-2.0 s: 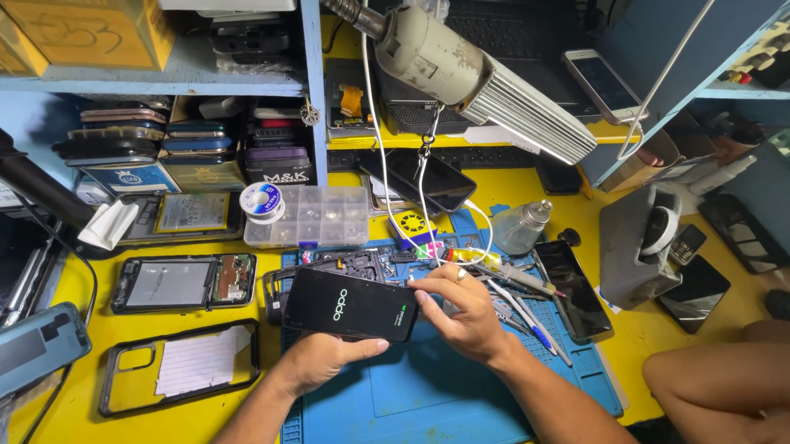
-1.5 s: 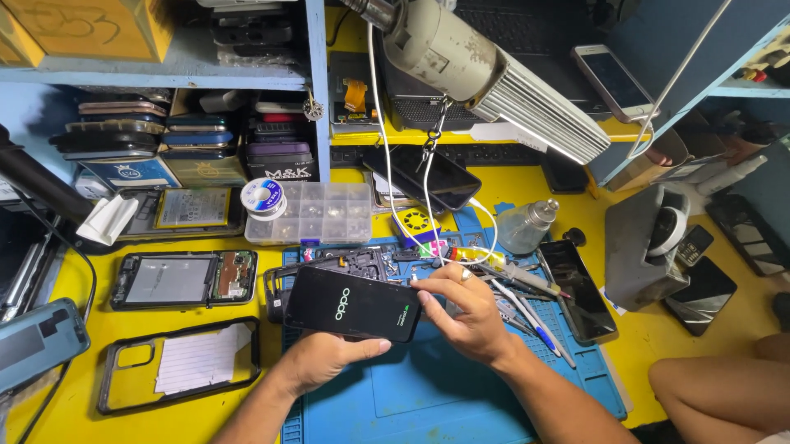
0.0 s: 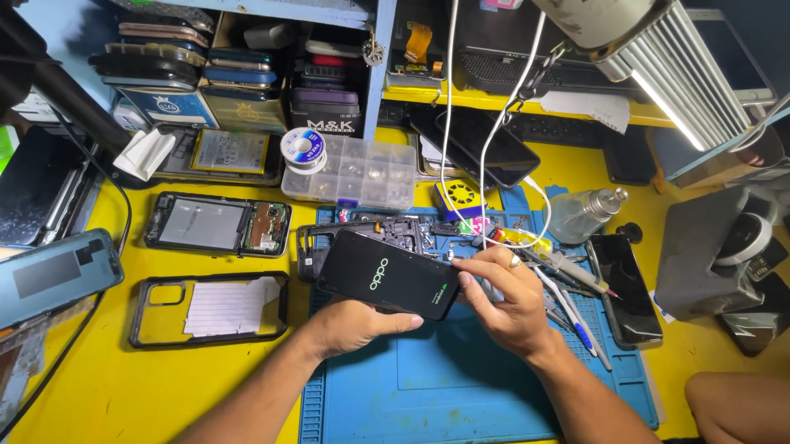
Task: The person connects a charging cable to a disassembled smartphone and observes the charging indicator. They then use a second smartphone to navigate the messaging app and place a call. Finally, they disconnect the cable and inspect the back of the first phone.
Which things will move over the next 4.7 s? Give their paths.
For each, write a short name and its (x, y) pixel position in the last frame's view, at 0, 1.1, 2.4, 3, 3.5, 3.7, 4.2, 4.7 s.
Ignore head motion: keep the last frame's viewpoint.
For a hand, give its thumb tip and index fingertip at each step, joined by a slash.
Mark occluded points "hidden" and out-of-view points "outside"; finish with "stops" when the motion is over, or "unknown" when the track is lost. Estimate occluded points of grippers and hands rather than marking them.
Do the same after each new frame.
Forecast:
black OPPO smartphone with open back: (388, 275) (388, 274) (391, 274) (406, 265) (396, 278) (395, 287) (392, 302) (393, 311)
white charging cable: (483, 163) (480, 168) (482, 173) (504, 173) (500, 174) stops
left hand: (421, 322)/(421, 297) (421, 320)/(420, 298) (420, 315)/(422, 301) (420, 318)/(420, 286) (421, 327)/(420, 250) (421, 333)/(424, 256) (418, 340)/(423, 262) (412, 345)/(421, 269)
right hand: (464, 273)/(455, 264) (463, 271)/(455, 263) (461, 271)/(451, 256) (464, 269)/(450, 269) (440, 329)/(442, 305) (438, 334)/(440, 311) (434, 342)/(437, 324) (432, 342)/(433, 331)

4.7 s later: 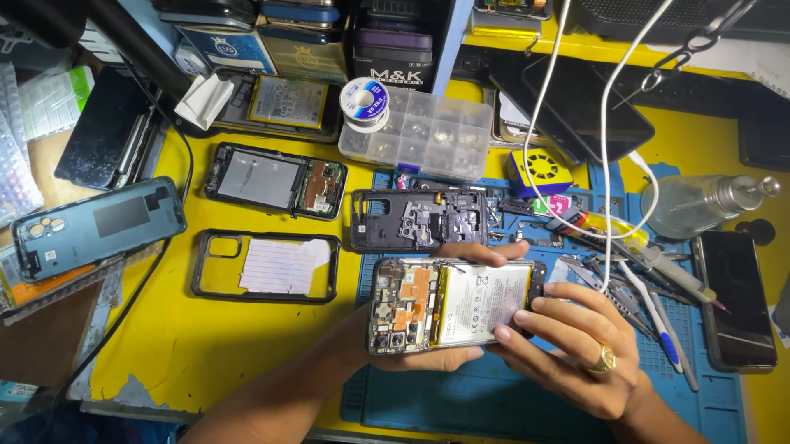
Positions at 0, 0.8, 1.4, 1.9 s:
black OPPO smartphone with open back: (454, 305) (458, 318) (451, 290) (434, 271)
left hand: (476, 353)/(497, 267) (478, 351)/(503, 276) (474, 337)/(491, 252) (459, 327)/(474, 233)
right hand: (493, 341)/(498, 332) (495, 341)/(499, 335) (492, 330)/(512, 306) (531, 290)/(536, 274)

